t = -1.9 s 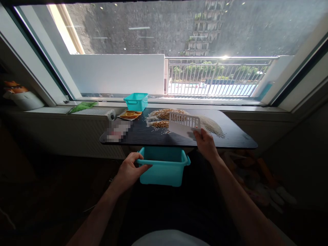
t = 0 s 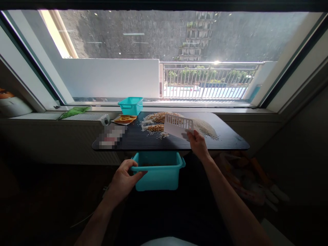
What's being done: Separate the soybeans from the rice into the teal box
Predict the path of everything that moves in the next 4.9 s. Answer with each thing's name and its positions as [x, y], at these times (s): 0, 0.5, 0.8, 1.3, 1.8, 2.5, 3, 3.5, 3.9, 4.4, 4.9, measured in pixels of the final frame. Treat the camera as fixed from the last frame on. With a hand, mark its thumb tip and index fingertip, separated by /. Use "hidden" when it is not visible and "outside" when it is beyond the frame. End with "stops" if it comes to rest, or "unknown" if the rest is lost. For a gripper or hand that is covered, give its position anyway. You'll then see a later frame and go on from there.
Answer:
teal plastic box: [158, 172] [159, 172] [159, 171] [158, 171] [158, 170] [160, 170] [158, 170] [156, 170] [154, 169] [142, 170] [139, 169]
white slotted plastic scraper: [178, 127] [177, 129] [183, 130] [182, 132] [178, 132] [181, 134] [180, 135] [177, 135] [174, 135] [155, 138] [155, 135]
left hand: [144, 168]/[138, 169] [144, 169]/[139, 169] [145, 168]/[139, 170] [144, 169]/[138, 171] [145, 169]/[139, 171] [147, 169]/[140, 171] [145, 169]/[140, 170] [143, 168]/[137, 170] [142, 168]/[135, 171] [129, 169]/[123, 172] [126, 169]/[121, 171]
right hand: [188, 131]/[185, 131] [187, 132]/[185, 134] [191, 133]/[191, 137] [189, 135]/[189, 140] [186, 136]/[185, 139] [190, 137]/[188, 140] [189, 138]/[187, 141] [186, 137]/[185, 140] [183, 139]/[181, 140] [166, 140]/[165, 141] [165, 138]/[164, 139]

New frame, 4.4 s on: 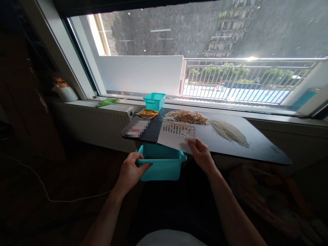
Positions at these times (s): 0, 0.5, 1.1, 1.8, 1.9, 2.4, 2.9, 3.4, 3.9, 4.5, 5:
teal plastic box: [161, 163] [158, 161] [171, 166] [176, 167] [176, 167] [173, 165] [169, 164] [169, 164] [169, 164] [169, 164] [172, 167]
white slotted plastic scraper: [177, 135] [177, 131] [209, 130] [206, 132] [205, 132] [201, 132] [197, 134] [198, 133] [195, 136] [192, 137] [200, 135]
left hand: [150, 160]/[144, 161] [148, 159]/[142, 159] [159, 162]/[153, 162] [164, 162]/[158, 162] [164, 162]/[158, 162] [161, 160]/[155, 160] [158, 159]/[152, 160] [158, 158]/[152, 159] [157, 159]/[151, 160] [157, 160]/[151, 160] [159, 163]/[154, 163]
right hand: [188, 139]/[185, 140] [188, 136]/[185, 137] [217, 135]/[214, 137] [215, 136]/[213, 137] [214, 136]/[211, 138] [211, 137]/[208, 138] [208, 138]/[205, 139] [208, 137]/[205, 138] [207, 139]/[204, 139] [204, 142]/[200, 142] [211, 139]/[207, 141]

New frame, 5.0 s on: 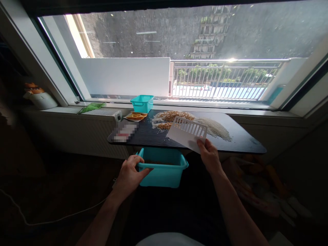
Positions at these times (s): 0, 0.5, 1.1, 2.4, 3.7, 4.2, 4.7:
teal plastic box: [162, 169] [173, 169] [167, 168] [173, 169] stops
white slotted plastic scraper: [187, 134] [192, 130] [183, 132] [192, 127] [193, 128] [195, 131] [197, 137]
left hand: [149, 166]/[144, 167] [160, 165]/[154, 166] [154, 164]/[148, 164] [160, 164]/[155, 165] stops
right hand: [197, 137]/[195, 139] [202, 136]/[199, 136] [193, 136]/[190, 136] [201, 129]/[199, 129] [203, 130]/[201, 130] [206, 133]/[204, 133] [211, 140]/[207, 138]

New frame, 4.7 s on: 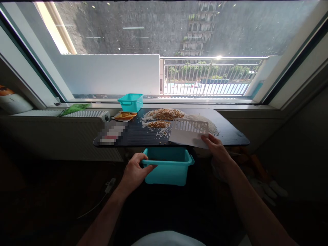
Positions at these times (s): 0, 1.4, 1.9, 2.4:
teal plastic box: [167, 167] [145, 165] [162, 166] [163, 166]
white slotted plastic scraper: [189, 133] [158, 132] [185, 125] [183, 125]
left hand: [155, 162]/[148, 163] [132, 162]/[126, 162] [149, 162]/[143, 163] [151, 162]/[145, 163]
right hand: [201, 135]/[198, 134] [170, 133]/[167, 133] [194, 127]/[193, 127] [192, 126]/[191, 127]

